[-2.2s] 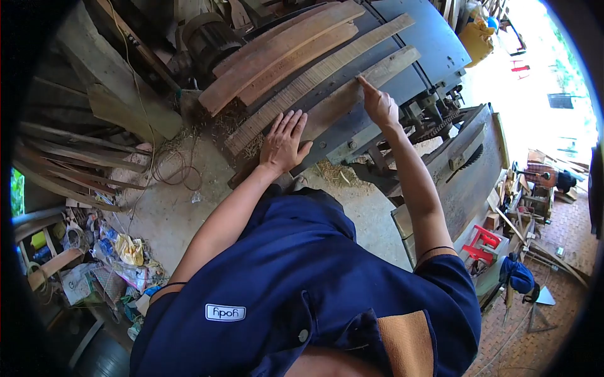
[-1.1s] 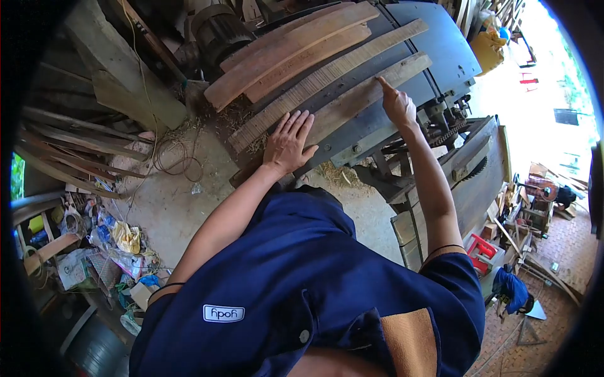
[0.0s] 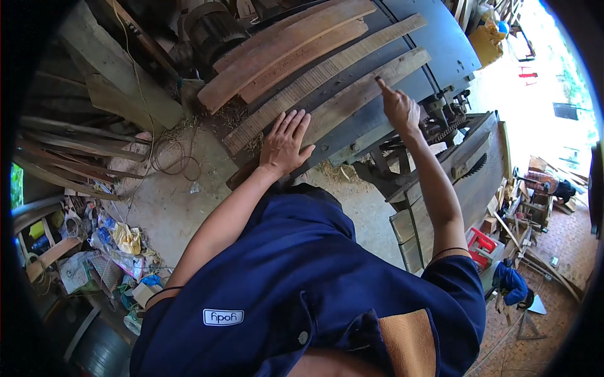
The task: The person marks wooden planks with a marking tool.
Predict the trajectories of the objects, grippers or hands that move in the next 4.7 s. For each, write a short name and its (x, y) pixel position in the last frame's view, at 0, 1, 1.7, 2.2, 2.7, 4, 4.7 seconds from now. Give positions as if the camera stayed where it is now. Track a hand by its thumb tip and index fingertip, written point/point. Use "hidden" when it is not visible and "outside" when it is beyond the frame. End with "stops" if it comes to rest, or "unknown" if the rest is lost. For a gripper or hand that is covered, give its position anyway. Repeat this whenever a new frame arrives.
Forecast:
small marking tool: (378, 79) (369, 82) (359, 85) (370, 78) (372, 78) (367, 82) (381, 82)
right hand: (390, 92)/(380, 80) (379, 94)/(372, 83) (374, 97)/(366, 85) (375, 90)/(367, 78) (382, 91)/(374, 78) (372, 98)/(365, 85) (384, 96)/(379, 85)

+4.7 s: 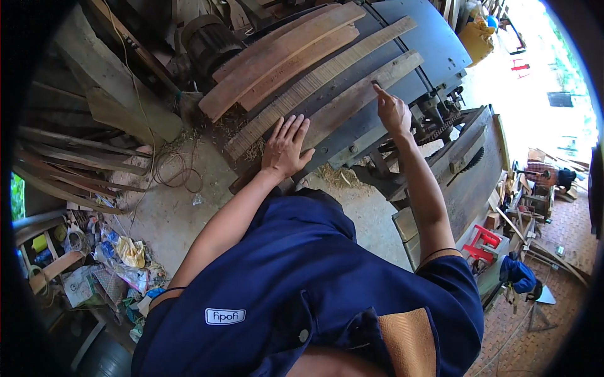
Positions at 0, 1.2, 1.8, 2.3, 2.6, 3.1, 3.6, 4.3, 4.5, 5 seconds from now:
small marking tool: (375, 84) (348, 94) (377, 77) (366, 81) (359, 89) (348, 96) (350, 96) (347, 97) (329, 106) (339, 103)
right hand: (379, 97)/(373, 87) (364, 105)/(352, 93) (378, 92)/(374, 79) (371, 92)/(365, 81) (367, 96)/(360, 85) (357, 104)/(349, 92) (357, 105)/(348, 93) (354, 107)/(345, 93) (342, 116)/(332, 105) (346, 119)/(338, 103)

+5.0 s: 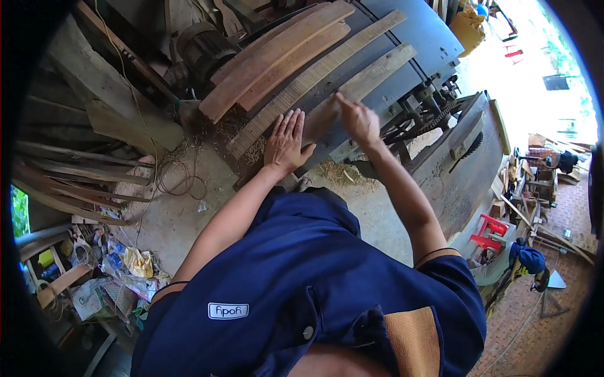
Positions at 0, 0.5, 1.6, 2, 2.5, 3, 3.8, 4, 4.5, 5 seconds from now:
small marking tool: (336, 97) (315, 117) (291, 136) (286, 144) (276, 157) (282, 145) (286, 146) (315, 119) (297, 144) (324, 114)
curved wooden plank with a dark end: (331, 106) (331, 106) (331, 106) (331, 106) (318, 120) (317, 118) (326, 114) stops
left hand: (314, 144)/(301, 110) (314, 144)/(300, 111) (274, 181)/(253, 150) (243, 181)/(233, 166) (248, 191)/(250, 195) (245, 184)/(247, 188) (263, 176)/(265, 182) stops
right hand: (344, 113)/(335, 98) (330, 125)/(322, 113) (309, 140)/(297, 127) (307, 151)/(293, 137) (298, 162)/(283, 150) (301, 153)/(288, 139) (303, 152)/(291, 139) (319, 135)/(311, 121) (314, 155)/(300, 141) (333, 135)/(323, 122)

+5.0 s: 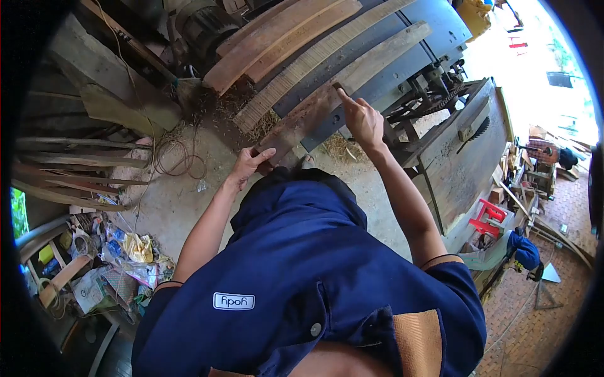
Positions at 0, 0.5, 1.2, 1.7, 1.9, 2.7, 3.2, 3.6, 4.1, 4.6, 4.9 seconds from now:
small marking tool: (337, 87) (300, 125) (288, 133) (280, 152) (287, 147) (288, 151) (264, 169) (291, 147) (297, 152) (298, 151) (288, 153)
curved wooden plank with a dark end: (339, 86) (339, 87) (334, 91) (336, 98) (339, 98) (334, 105) (329, 110) stops
left hand: (273, 149)/(273, 154) (273, 149)/(272, 156) (267, 155)/(268, 151) (275, 163)/(274, 157) (277, 164)/(275, 158) (276, 172)/(279, 169) (274, 175)/(279, 171) (274, 162)/(269, 147) (288, 137)/(283, 131) (263, 135)/(262, 126) (271, 170)/(276, 167)
right hand: (346, 109)/(335, 95) (320, 134)/(309, 120) (299, 147)/(289, 131) (299, 164)/(284, 148) (304, 160)/(292, 143) (296, 167)/(291, 149) (282, 185)/(272, 170) (296, 166)/(295, 150) (298, 172)/(299, 155) (305, 168)/(309, 150) (295, 167)/(293, 149)

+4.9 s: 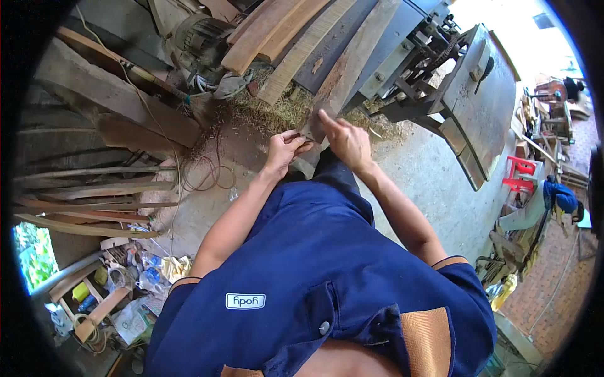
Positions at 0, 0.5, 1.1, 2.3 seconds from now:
small marking tool: (319, 114) (311, 116) (323, 86) (337, 68)
curved wooden plank with a dark end: (349, 65) (349, 66) (349, 60) (337, 54)
left hand: (305, 137)/(309, 135) (303, 131)/(307, 133) (305, 132)/(309, 135) (288, 119)/(290, 126)
right hand: (328, 127)/(323, 109) (318, 131)/(316, 111) (332, 101)/(328, 81) (348, 81)/(343, 65)

